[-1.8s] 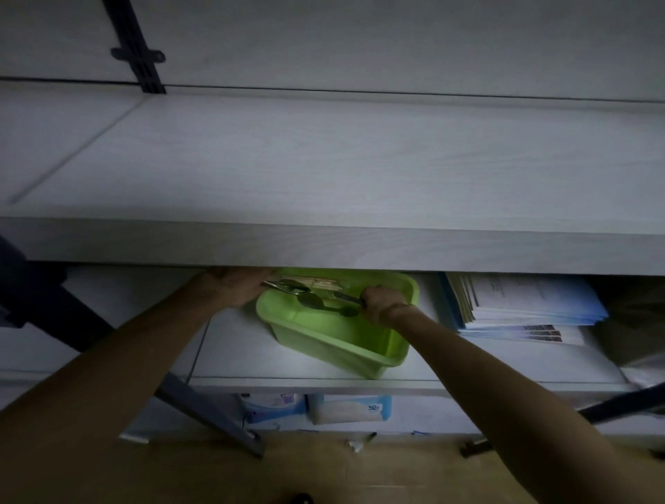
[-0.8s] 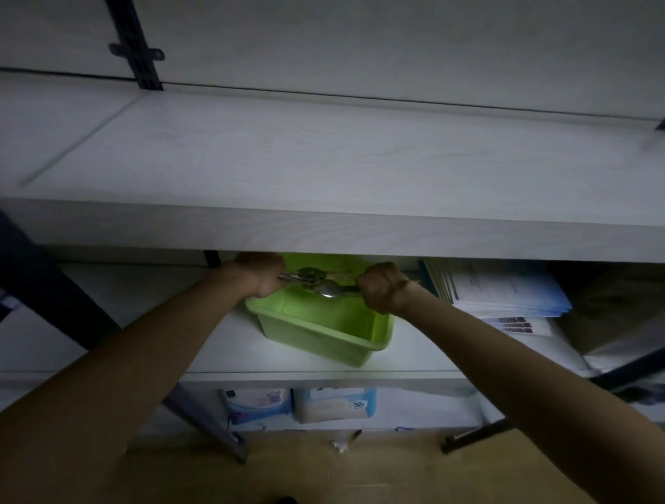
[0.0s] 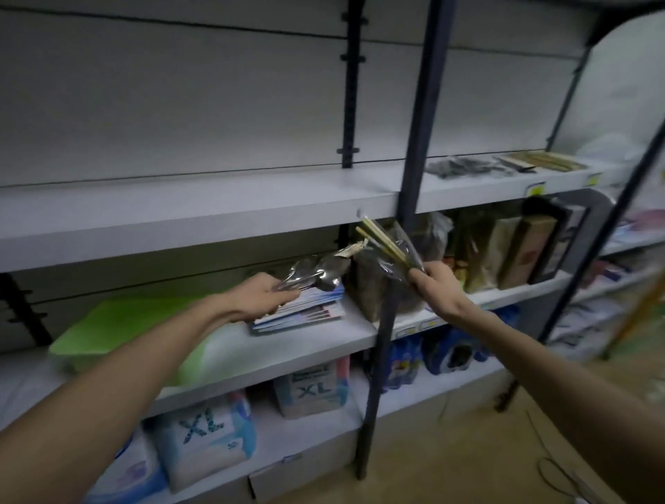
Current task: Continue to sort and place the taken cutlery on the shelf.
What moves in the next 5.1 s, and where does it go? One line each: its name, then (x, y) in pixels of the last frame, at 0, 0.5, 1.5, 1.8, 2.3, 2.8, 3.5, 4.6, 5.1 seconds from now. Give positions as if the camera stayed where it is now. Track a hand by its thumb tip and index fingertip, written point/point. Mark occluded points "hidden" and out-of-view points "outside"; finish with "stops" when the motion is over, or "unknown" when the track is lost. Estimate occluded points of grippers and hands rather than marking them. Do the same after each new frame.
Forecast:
bunch of steel spoons: (403, 265) (555, 181) (523, 161) (527, 165) (519, 170) stops
bundle of wrapped chopsticks: (387, 243) (594, 127) (511, 127) (524, 125) (522, 145) (524, 144) (525, 146) (521, 144) (522, 138)
long wrapped chopsticks: (338, 257) (501, 157) (465, 133) (479, 119) (485, 134) stops
few steel spoons: (310, 274) (506, 145) (462, 136) (476, 124) (482, 136) (479, 133) (479, 126) stops
plastic-wrapped spoons: (405, 249) (571, 146) (507, 136) (518, 131) (511, 153) (512, 153) (514, 151) (511, 149) (510, 163)
left hand: (301, 293)/(280, 303) (500, 185)/(499, 187) (470, 152)/(456, 159) (473, 131)/(473, 138) (480, 145)/(479, 155) (473, 143)/(472, 149) (475, 142)/(479, 144) stops
right hand: (409, 276)/(420, 292) (563, 171)/(545, 183) (493, 141)/(494, 146) (500, 138)/(502, 141) (497, 147)/(493, 158) (502, 147)/(500, 155) (499, 134)/(498, 150) (499, 147)/(500, 150) (504, 132)/(506, 137)

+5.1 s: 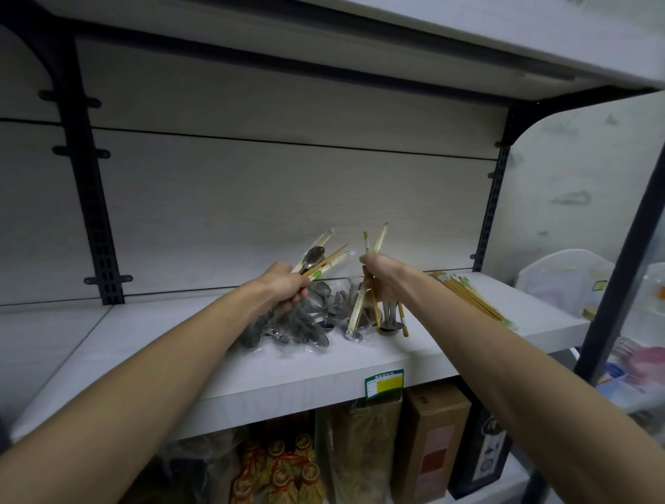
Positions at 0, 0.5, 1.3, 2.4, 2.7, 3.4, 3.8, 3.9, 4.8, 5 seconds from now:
bundle of wrapped chopsticks: (367, 283) (375, 280) (460, 256) (455, 288) (455, 291) (457, 293) (457, 293) (457, 293) hidden hidden
long wrapped chopsticks: (320, 264) (330, 260) (418, 276) (403, 259) (403, 263) (405, 267) (443, 244) (454, 238) (454, 295) (454, 295)
few steel spoons: (311, 259) (319, 254) (421, 262) (402, 260) (401, 264) (405, 262) (392, 263) (387, 264) (387, 283) (380, 279)
left hand: (306, 281)/(306, 290) (318, 275)/(317, 284) (415, 278)/(418, 294) (399, 276)/(403, 285) (396, 278)/(401, 289) (401, 273)/(398, 290) (383, 272)/(388, 283) (377, 276)/(383, 284) (379, 277)/(379, 295) (372, 275)/(373, 295)
right hand: (361, 261)/(361, 270) (371, 259)/(366, 268) (429, 254)/(435, 263) (431, 279)/(444, 281) (437, 277)/(445, 277) (426, 246)/(425, 251) (471, 229)/(461, 235) (482, 219)/(468, 228) (396, 293)/(388, 276) (388, 280)/(384, 282)

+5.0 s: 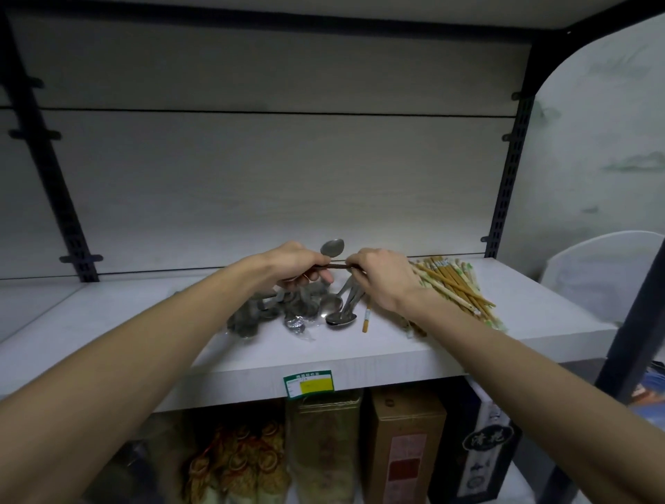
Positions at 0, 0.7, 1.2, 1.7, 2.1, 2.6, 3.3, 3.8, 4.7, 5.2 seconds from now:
few steel spoons: (338, 264) (354, 260) (345, 280) (341, 298) (340, 307) (340, 307) hidden hidden hidden hidden
steel spoon: (330, 249) (323, 262) (325, 265) (325, 268) (326, 265) (356, 241) (329, 299) (336, 282) (339, 305) (339, 305)
left hand: (330, 259)/(330, 282) (324, 275)/(316, 281) (317, 276)/(321, 281) (317, 272)/(321, 280) (326, 268)/(325, 278) (325, 271)/(328, 276) (316, 299)/(299, 297) (307, 287)/(284, 288) (333, 291)/(327, 307) (324, 278)/(318, 294)
right hand: (351, 266)/(350, 267) (343, 268)/(348, 275) (341, 296)/(350, 299) (347, 297)/(353, 299) (341, 278)/(345, 253) (349, 273)/(356, 290) (335, 302)/(348, 315) (349, 280)/(356, 310) (354, 274)/(366, 303) (350, 277)/(357, 297)

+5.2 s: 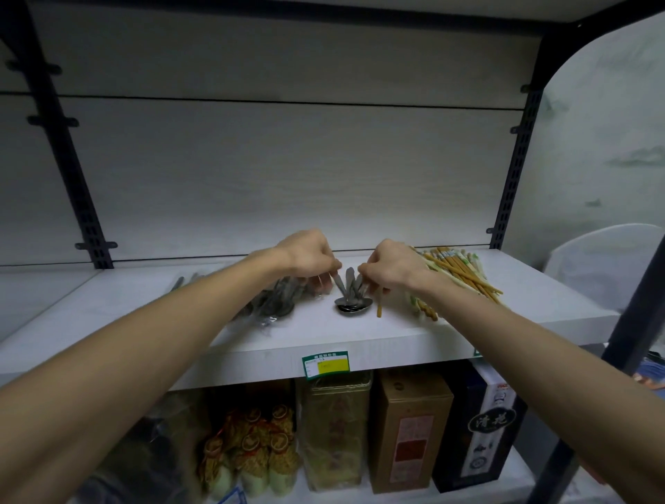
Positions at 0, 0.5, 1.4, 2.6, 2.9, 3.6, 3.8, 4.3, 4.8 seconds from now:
steel spoon: hidden hidden hidden (268, 268) (292, 252) (326, 242) (318, 263) (318, 301) (314, 309)
left hand: (336, 265)/(331, 281) (285, 283)/(274, 279) (284, 276)/(271, 277) (239, 264)/(226, 250) (232, 265)/(224, 243) (325, 234)/(327, 243) (315, 250)/(319, 263) (325, 285)/(317, 293) (320, 295)/(316, 284)
right hand: (361, 265)/(368, 284) (300, 285)/(319, 282) (286, 290)/(289, 284) (283, 257)/(292, 262) (316, 239)/(323, 247) (341, 257)/(341, 270) (343, 260)/(346, 269) (338, 286)/(360, 285) (341, 290)/(360, 288)

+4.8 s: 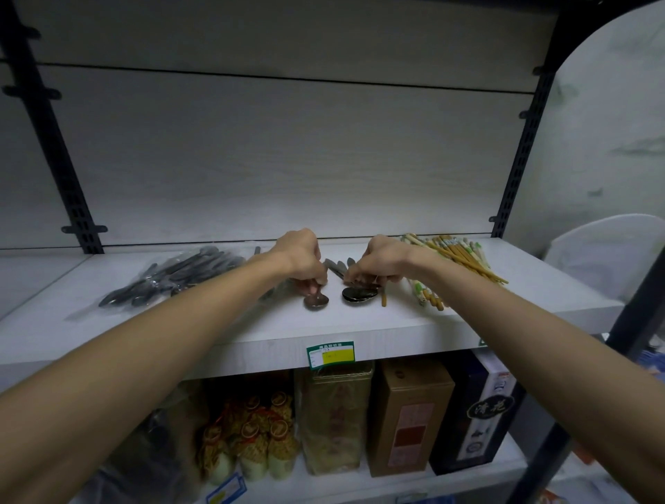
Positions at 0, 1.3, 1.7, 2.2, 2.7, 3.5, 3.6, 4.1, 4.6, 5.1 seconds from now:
left hand: (322, 283)/(318, 272) (329, 285)/(322, 280) (331, 278)/(324, 279) (330, 283)/(323, 280) (322, 269)/(319, 280) (326, 266)/(317, 277) (327, 268)/(319, 278) (335, 271)/(322, 282) (345, 267)/(324, 278) (351, 289)/(334, 278)
right hand: (344, 278)/(363, 276) (339, 272)/(367, 272) (346, 268)/(367, 272) (349, 267)/(367, 266) (347, 267)/(356, 266) (336, 275)/(331, 275) (342, 261)/(343, 266) (351, 280)/(363, 286) (366, 276)/(369, 285) (371, 280)/(373, 286)

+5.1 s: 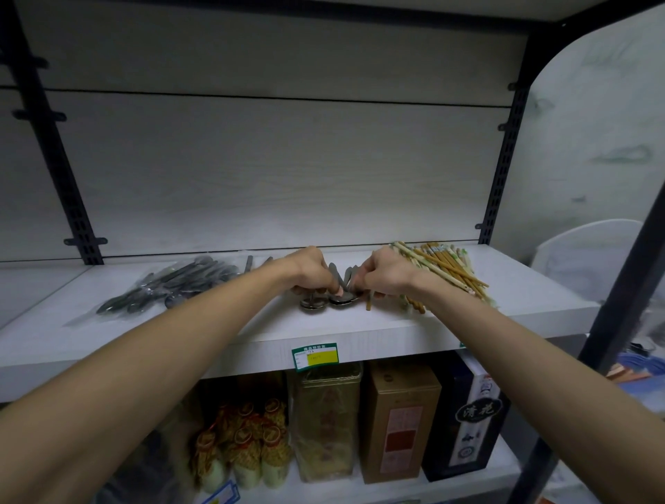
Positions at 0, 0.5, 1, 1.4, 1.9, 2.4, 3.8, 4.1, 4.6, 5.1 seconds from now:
left hand: (337, 295)/(321, 284) (329, 288)/(331, 293) (310, 284)/(303, 294) (309, 290)/(302, 303) (318, 284)/(300, 290) (320, 281)/(306, 287) (320, 290)/(300, 285) (322, 290)/(301, 285) (325, 292)/(304, 291) (323, 296)/(309, 301)
right hand: (357, 286)/(359, 292) (355, 285)/(359, 289) (350, 283)/(345, 290) (344, 284)/(358, 289) (336, 278)/(356, 279) (336, 274)/(354, 278) (337, 305)/(355, 286) (338, 305)/(349, 287) (338, 313)/(349, 296) (332, 305)/(348, 288)

